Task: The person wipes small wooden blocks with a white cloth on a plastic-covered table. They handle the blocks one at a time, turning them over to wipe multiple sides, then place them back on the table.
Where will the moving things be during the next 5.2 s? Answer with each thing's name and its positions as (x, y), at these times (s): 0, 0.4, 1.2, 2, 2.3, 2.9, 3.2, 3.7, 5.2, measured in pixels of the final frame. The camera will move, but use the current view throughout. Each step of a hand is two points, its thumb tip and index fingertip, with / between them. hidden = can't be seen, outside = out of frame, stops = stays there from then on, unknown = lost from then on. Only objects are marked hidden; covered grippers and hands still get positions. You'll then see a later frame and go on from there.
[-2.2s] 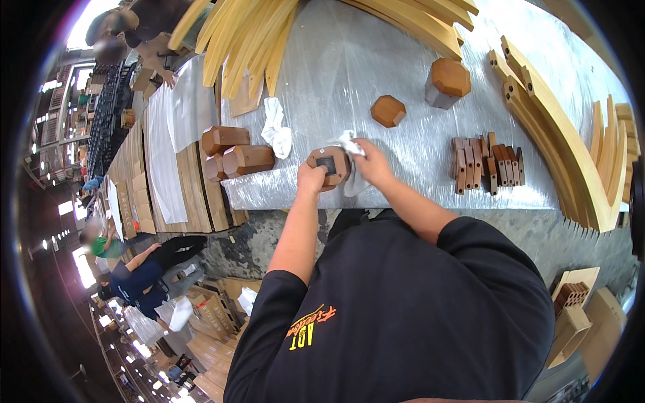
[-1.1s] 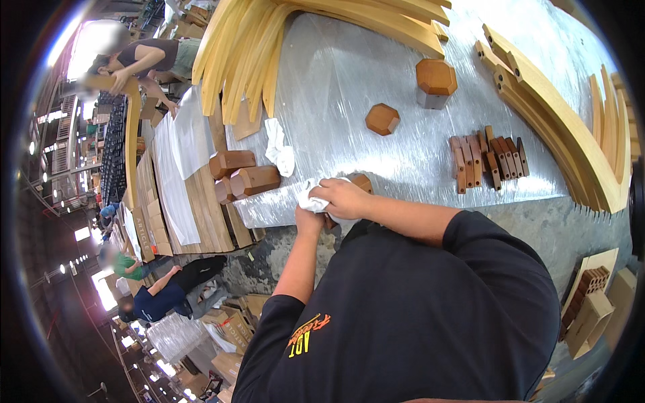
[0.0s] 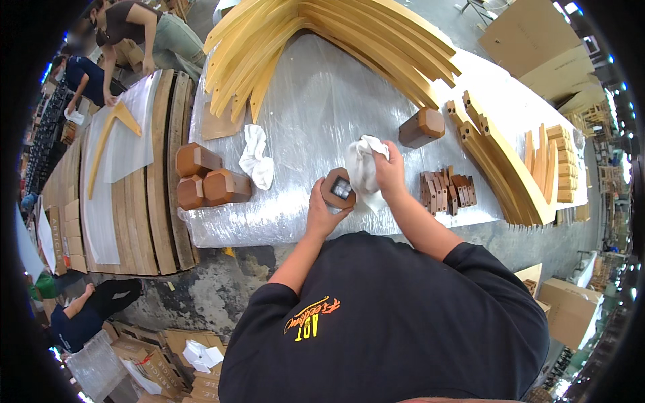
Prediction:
hollow octagonal wooden block: (339, 188) (340, 182) (330, 174) (333, 174) (332, 175) (329, 174) (317, 183) (323, 192) (319, 181)
white cloth: (366, 169) (344, 152) (351, 165) (358, 149) (363, 156) (364, 153) (336, 166) (327, 170) (338, 161)
left hand: (353, 207)/(323, 173) (352, 200)/(333, 169) (341, 198)/(306, 165) (337, 197)/(326, 150) (342, 199)/(314, 152) (340, 194)/(304, 160) (332, 198)/(300, 168) (336, 197)/(311, 169) (338, 175)/(330, 164)
right hand: (365, 159)/(366, 147) (340, 173)/(333, 162) (352, 168)/(351, 151) (353, 154)/(357, 143) (363, 144)/(362, 141) (364, 144)/(364, 137) (351, 172)/(352, 153) (350, 192)/(336, 190) (356, 195)/(349, 195)

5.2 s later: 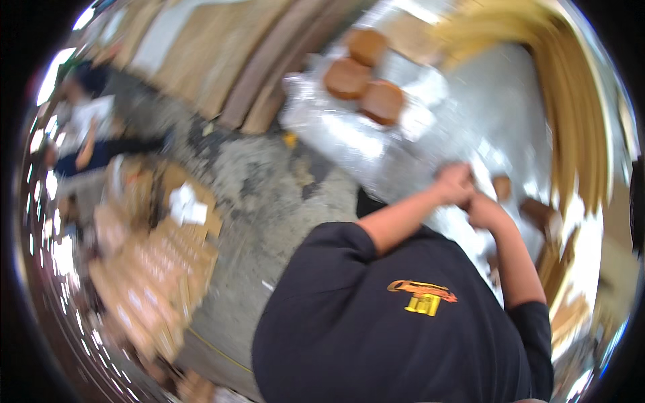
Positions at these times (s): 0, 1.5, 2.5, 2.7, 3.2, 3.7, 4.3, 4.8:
hollow octagonal wooden block: (453, 176) (478, 205) (527, 207) (556, 231) (551, 267) (532, 270) (514, 227) (531, 227)
white cloth: (481, 178) (464, 233) (498, 164) (513, 180) (473, 167) (450, 171) (311, 117) (474, 208)
left hand: (474, 189)/(472, 172) (473, 194)/(458, 194) (496, 226)/(480, 168) (517, 215)/(514, 177) (484, 182)/(486, 166) (458, 171)/(456, 175) (284, 118)/(297, 91) (494, 202)/(502, 185)
right hand: (470, 218)/(462, 209) (464, 247)/(466, 246) (504, 237)/(492, 217) (523, 262)/(514, 229) (496, 261)/(496, 246) (516, 243)/(514, 234) (494, 197)/(503, 198) (494, 205)/(486, 187)

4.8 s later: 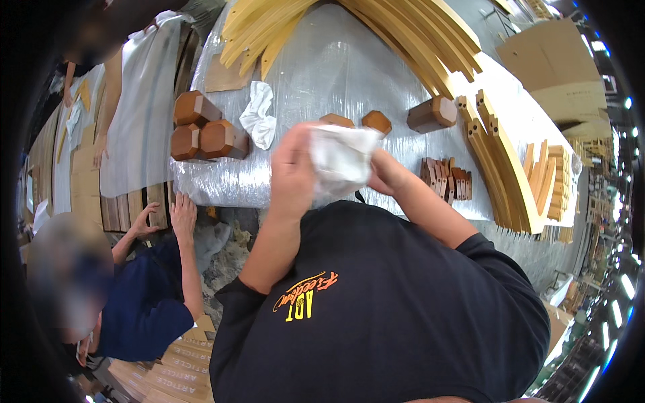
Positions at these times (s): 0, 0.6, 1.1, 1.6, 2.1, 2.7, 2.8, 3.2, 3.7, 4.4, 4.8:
hollow octagonal wooden block: (337, 124) (337, 124) (319, 132) (268, 185) (275, 167) (264, 167) (259, 156) (283, 164) (276, 160) (272, 189) (276, 190)
white cloth: (341, 158) (339, 117) (376, 132) (363, 153) (386, 167) stops
octagonal wooden lid: (376, 124) (376, 124) (376, 124) (376, 124) (374, 110) (392, 125) (382, 125) (335, 143) (308, 150) (297, 174) (292, 172)
left hand: (317, 139)/(321, 120) (333, 135)/(325, 117) (329, 135)/(321, 127) (258, 197)/(255, 189) (284, 177)/(267, 163) (311, 178)/(286, 137) (293, 164)/(269, 132) (241, 177)/(271, 160) (247, 161)/(280, 150) (266, 167)/(303, 169) (269, 166)/(307, 167)
right hand: (349, 141)/(335, 134) (339, 113)/(345, 107) (382, 126)/(387, 120) (363, 161)/(361, 148) (362, 120)/(384, 97) (378, 130)/(390, 118) (368, 125)/(374, 114) (334, 173)/(331, 118) (326, 183)/(293, 129) (332, 194)/(274, 161) (325, 190)/(270, 156)

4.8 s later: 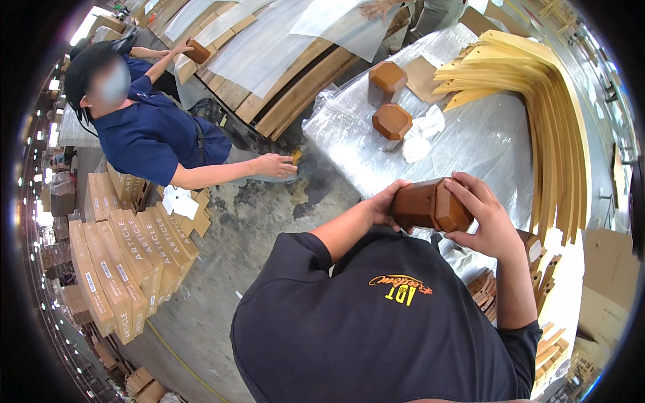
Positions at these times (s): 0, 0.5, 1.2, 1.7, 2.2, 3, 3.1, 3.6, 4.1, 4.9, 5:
hollow octagonal wooden block: (420, 204) (421, 211) (416, 211) (407, 214) (397, 193) (401, 170) stops
octagonal wooden lid: (453, 206) (455, 212) (447, 215) (434, 220) (410, 185) (408, 168) stops
bunch of small drilled wooden slats: (483, 288) (483, 288) (483, 288) hidden hidden (490, 286) (486, 284) (482, 284) (450, 260) stops
left hand: (410, 178)/(429, 203) (408, 186)/(425, 212) (401, 187)/(421, 210) (394, 185)/(414, 207) (376, 177)/(391, 195) (372, 155)/(364, 162) (363, 160)/(357, 169) (451, 259)/(443, 252) (468, 270)/(466, 264) (468, 245)/(467, 252) (466, 243)/(466, 250)
right hand: (453, 235)/(449, 181) (453, 234)/(452, 181) (440, 244)/(444, 191) (431, 247)/(430, 195) (405, 210)/(410, 165) (484, 286)/(496, 295) (474, 287)/(493, 298) (473, 289)/(494, 293) (474, 285)/(488, 282) (476, 280)/(478, 279) (469, 277)/(471, 276)

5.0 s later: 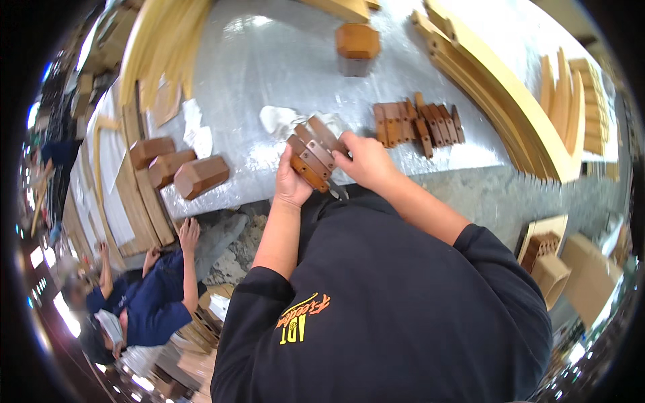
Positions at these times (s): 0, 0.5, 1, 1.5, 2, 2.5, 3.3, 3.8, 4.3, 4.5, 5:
white cloth: (285, 121) (285, 121) (285, 121) (285, 121) (285, 121) (285, 121) (285, 121) (285, 121) (307, 124) (317, 101) (277, 131)
bunch of small drilled wooden slats: (313, 156) (188, 232) (186, 187) (192, 195) (177, 195) (172, 198) (172, 198) (172, 198) hidden hidden hidden
hollow octagonal wooden block: (356, 53) (356, 53) (356, 53) (356, 53) (356, 53) (357, 47) (275, 110) (265, 159) (241, 109) (250, 127) (249, 142)
octagonal wooden lid: (358, 41) (358, 41) (358, 41) (358, 41) (358, 41) (360, 35) (285, 81) (330, 74) (330, 79) stops
left hand: (286, 142)/(310, 135) (177, 232)/(180, 214) (169, 197)/(179, 183) (173, 195)/(179, 196) (184, 211)/(175, 168) (189, 190)/(193, 194) (275, 145)/(237, 114) (270, 165)/(243, 139) (251, 109)/(211, 107) (264, 137)/(229, 128) (236, 133)/(221, 127)
right hand: (335, 153)/(344, 144) (194, 222)/(189, 209) (184, 183)/(183, 176) (153, 198)/(150, 187) (363, 144)/(369, 141) (351, 53)/(389, 29) (271, 104)/(298, 61) (313, 86)/(337, 59) (332, 111)/(325, 101) (329, 132)/(325, 115) (285, 127)/(286, 111)

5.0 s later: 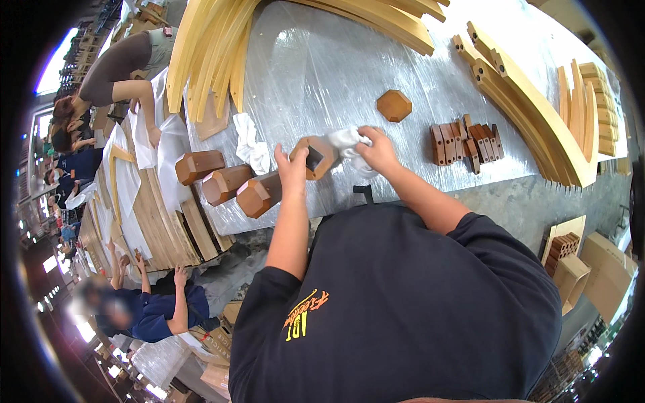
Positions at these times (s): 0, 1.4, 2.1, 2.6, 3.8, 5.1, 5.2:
white cloth: (351, 149) (298, 169) (317, 178) (334, 156) (347, 141) (319, 165) (308, 168)
hollow octagonal wooden block: (313, 158) (332, 165) (324, 183) (318, 196) (322, 167) (367, 135) (371, 132)
left hand: (306, 148)/(285, 141) (317, 169)/(315, 160) (316, 186)/(308, 169) (311, 184)/(301, 173) (315, 166)/(309, 155) (372, 150)/(366, 116) (369, 153)/(360, 119)
right hand: (355, 146)/(354, 131) (318, 161)/(310, 152) (329, 162)/(320, 158) (329, 167)/(323, 160) (334, 127)/(331, 126) (340, 145)/(339, 121) (328, 155)/(319, 136)

